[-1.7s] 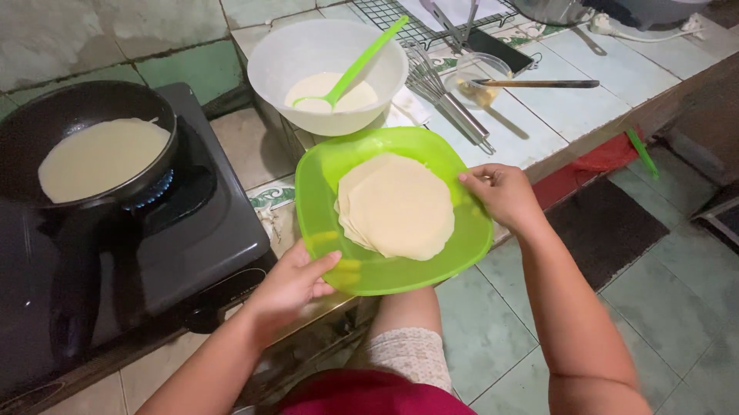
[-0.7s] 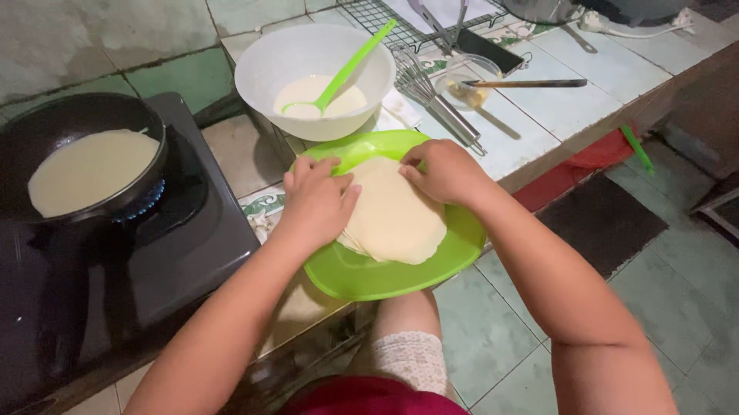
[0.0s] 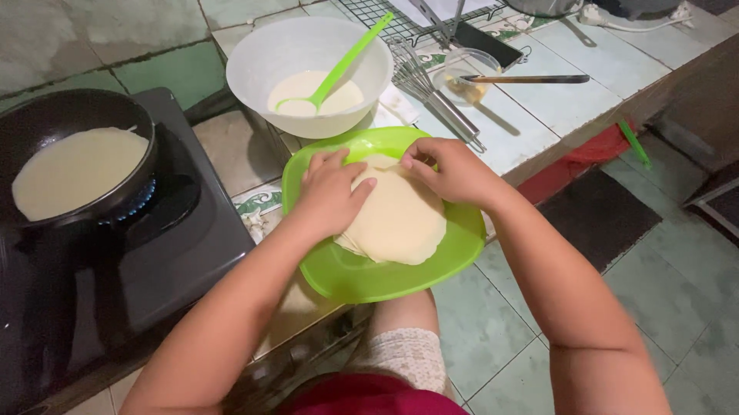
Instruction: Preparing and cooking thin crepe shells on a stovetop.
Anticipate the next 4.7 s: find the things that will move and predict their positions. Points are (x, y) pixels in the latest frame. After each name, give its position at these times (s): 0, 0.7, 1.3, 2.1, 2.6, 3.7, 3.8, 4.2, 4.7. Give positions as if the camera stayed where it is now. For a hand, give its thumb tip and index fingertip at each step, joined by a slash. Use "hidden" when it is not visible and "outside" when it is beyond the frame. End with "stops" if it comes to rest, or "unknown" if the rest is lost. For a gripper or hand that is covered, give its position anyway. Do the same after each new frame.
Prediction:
thin round crepe: (394, 213) (393, 215) (393, 213) (393, 212) (392, 212) (407, 229) (405, 234) (389, 199) (387, 190)
left hand: (371, 185)/(363, 165) (374, 182)/(373, 165) (381, 181)/(373, 171) (370, 169)/(363, 166) (371, 187)/(365, 178) (357, 203)/(374, 200) (353, 197)/(369, 194) (343, 160)/(357, 156) (358, 137)/(367, 138)
right hand: (404, 165)/(408, 162) (409, 180)/(410, 166) (419, 180)/(417, 179) (417, 182)/(416, 173) (425, 191)/(427, 185) (454, 211)/(440, 199) (456, 205)/(441, 193) (436, 173)/(421, 160) (427, 154)/(417, 148)

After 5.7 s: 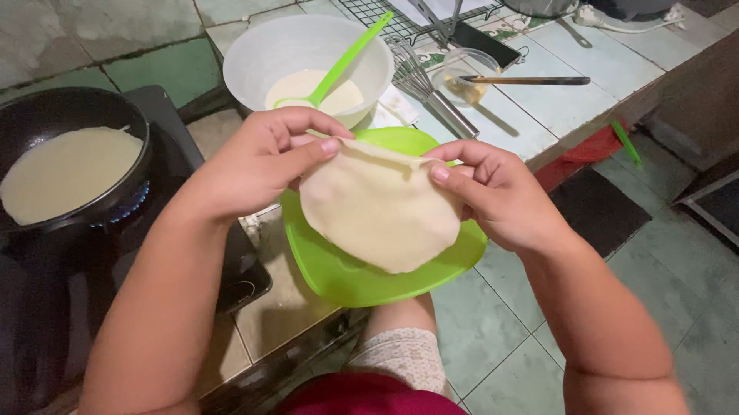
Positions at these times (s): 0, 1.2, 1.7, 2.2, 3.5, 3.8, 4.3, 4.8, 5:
thin round crepe: (381, 206) (388, 205) (385, 206) (386, 208) (384, 197) (381, 193) (391, 172) (407, 124) (406, 118)
left hand: (335, 146)/(348, 142) (360, 166)/(351, 153) (343, 193)/(335, 171) (327, 202)/(344, 188) (362, 220)/(362, 210) (364, 209)/(365, 200) (346, 171)/(346, 164) (362, 107)/(360, 108) (360, 102)/(359, 103)
right hand: (435, 169)/(422, 166) (423, 172)/(422, 166) (426, 221)/(421, 203) (426, 245)/(414, 224) (409, 208)/(411, 198) (389, 215)/(388, 202) (401, 161)/(398, 167) (425, 89)/(424, 96) (422, 80)/(420, 84)

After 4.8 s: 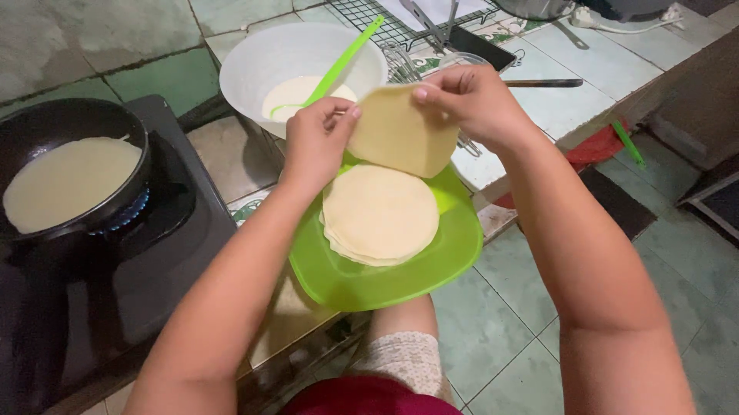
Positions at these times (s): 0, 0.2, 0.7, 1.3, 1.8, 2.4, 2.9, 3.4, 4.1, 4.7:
thin round crepe: (401, 129) (399, 124) (382, 167) (380, 213) (379, 215) (381, 217) (382, 216) (381, 215) (378, 208) (380, 215)
left hand: (356, 113)/(354, 114) (353, 108)/(353, 110) (334, 162)/(335, 157) (322, 233)/(328, 221) (323, 230)/(328, 219) (332, 204)/(321, 192) (358, 181)/(352, 158) (366, 168)/(366, 168) (350, 176)/(352, 176) (341, 155)/(340, 162)
right hand: (417, 94)/(417, 101) (414, 85)/(413, 90) (402, 145)/(396, 146) (385, 265)/(380, 247) (394, 171)/(397, 160) (392, 173)/(395, 169) (396, 164)/(397, 159) (397, 190)/(399, 163) (399, 190)/(395, 205) (413, 179)/(397, 201)

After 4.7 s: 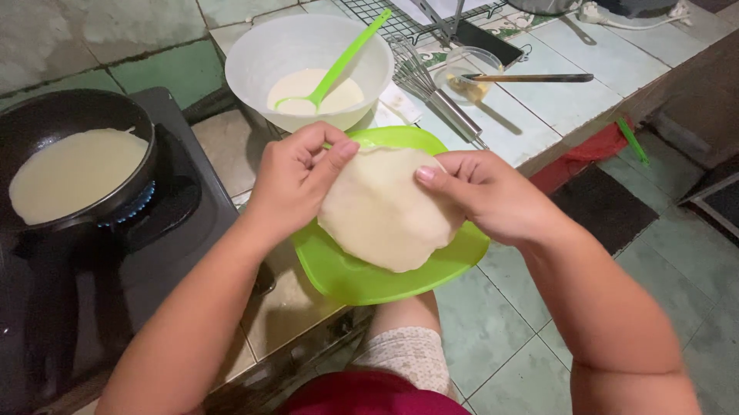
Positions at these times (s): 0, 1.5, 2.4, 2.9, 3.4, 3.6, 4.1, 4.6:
green plastic plate with crepe stack: (387, 216) (387, 216) (387, 216) (387, 216) (387, 213) (386, 226) (86, 307) outside
thin round crepe: (388, 207) (390, 199) (386, 200) (386, 200) (390, 201) (389, 213) (60, 252) outside
left hand: (351, 147)/(348, 154) (359, 164)/(354, 148) (378, 202)/(375, 156) (362, 213)/(341, 157) (321, 237)/(320, 230) (318, 263)/(317, 246) outside outside
right hand: (423, 171)/(405, 193) (418, 168)/(414, 169) (394, 204)/(406, 155) (409, 208)/(419, 155) (473, 189)/(479, 190) (476, 194)/(480, 195) (400, 163)/(360, 161) (223, 229)/(251, 244)

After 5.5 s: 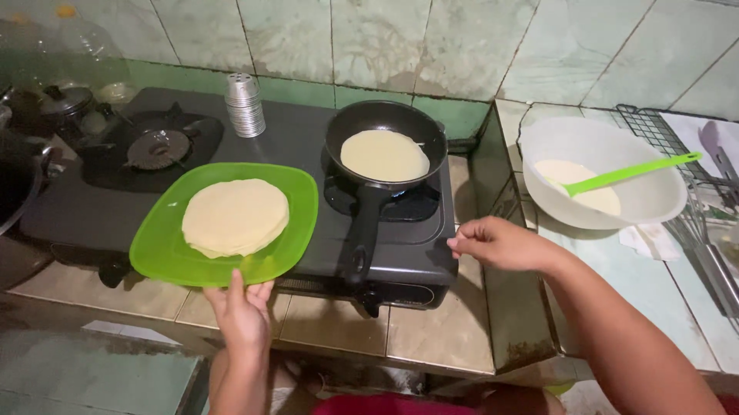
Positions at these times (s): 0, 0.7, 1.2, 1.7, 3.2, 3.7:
green plastic plate with crepe stack: (227, 225) (242, 213) stops
thin round crepe: (236, 216) (251, 202) (242, 202) (250, 202) stops
left hand: (235, 272)/(207, 258) (175, 254)/(188, 255) (205, 271)/(171, 268) (197, 293)/(163, 299) (374, 210)/(381, 219) (378, 209)/(377, 217)
right hand: (452, 245)/(462, 262) (444, 266)/(458, 274) (448, 265)/(455, 269) (450, 259)/(464, 267) (634, 152)/(629, 166) (637, 152)/(639, 164)

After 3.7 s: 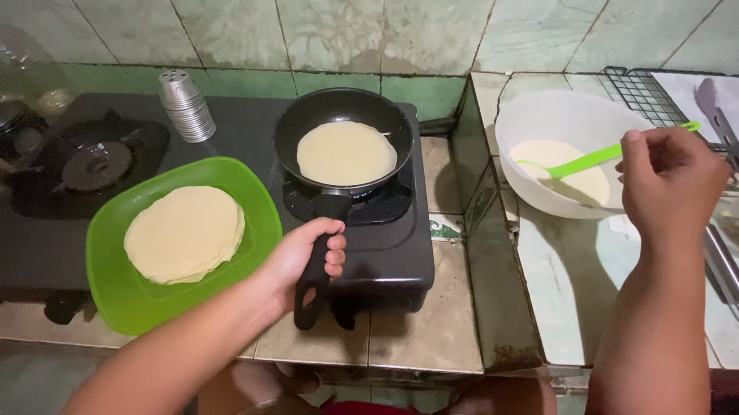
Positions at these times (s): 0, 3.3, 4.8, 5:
black frying pan: (344, 141) (65, 124) (422, 158) (419, 158)
green plastic ladle: (600, 156) (600, 156) (647, 159) (659, 179)
left hand: (338, 222)/(337, 231) (104, 321)/(74, 332) (397, 278)/(385, 294) (397, 278)/(386, 293)

